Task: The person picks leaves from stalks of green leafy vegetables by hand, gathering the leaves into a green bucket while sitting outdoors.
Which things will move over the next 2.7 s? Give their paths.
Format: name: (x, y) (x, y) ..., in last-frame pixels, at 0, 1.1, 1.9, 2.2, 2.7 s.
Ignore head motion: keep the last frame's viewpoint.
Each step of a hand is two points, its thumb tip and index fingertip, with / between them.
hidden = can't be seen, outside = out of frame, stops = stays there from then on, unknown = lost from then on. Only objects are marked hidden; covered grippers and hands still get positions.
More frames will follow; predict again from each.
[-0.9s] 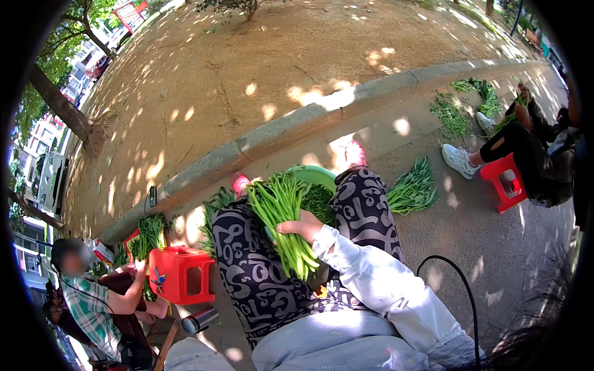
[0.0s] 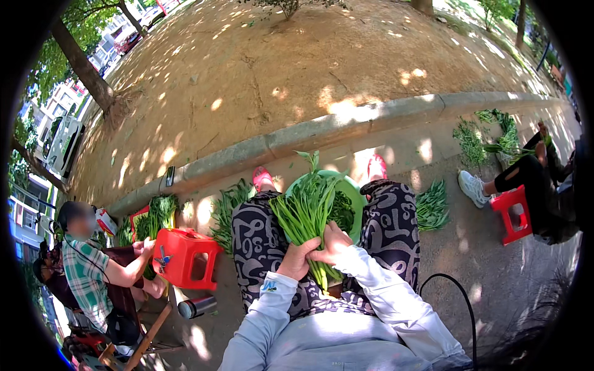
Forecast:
small bunch of leafy stalks: hidden (335, 216) (364, 189) (324, 216) (366, 187)
left hand: (319, 240)/(321, 228) (313, 234)/(312, 223) (307, 231)/(304, 224) (313, 234)/(314, 223) (303, 229)/(302, 219)
right hand: (311, 256)/(319, 226) (321, 235)/(321, 225) (341, 207)/(343, 205) (311, 234)/(314, 222) (339, 206)/(344, 200)

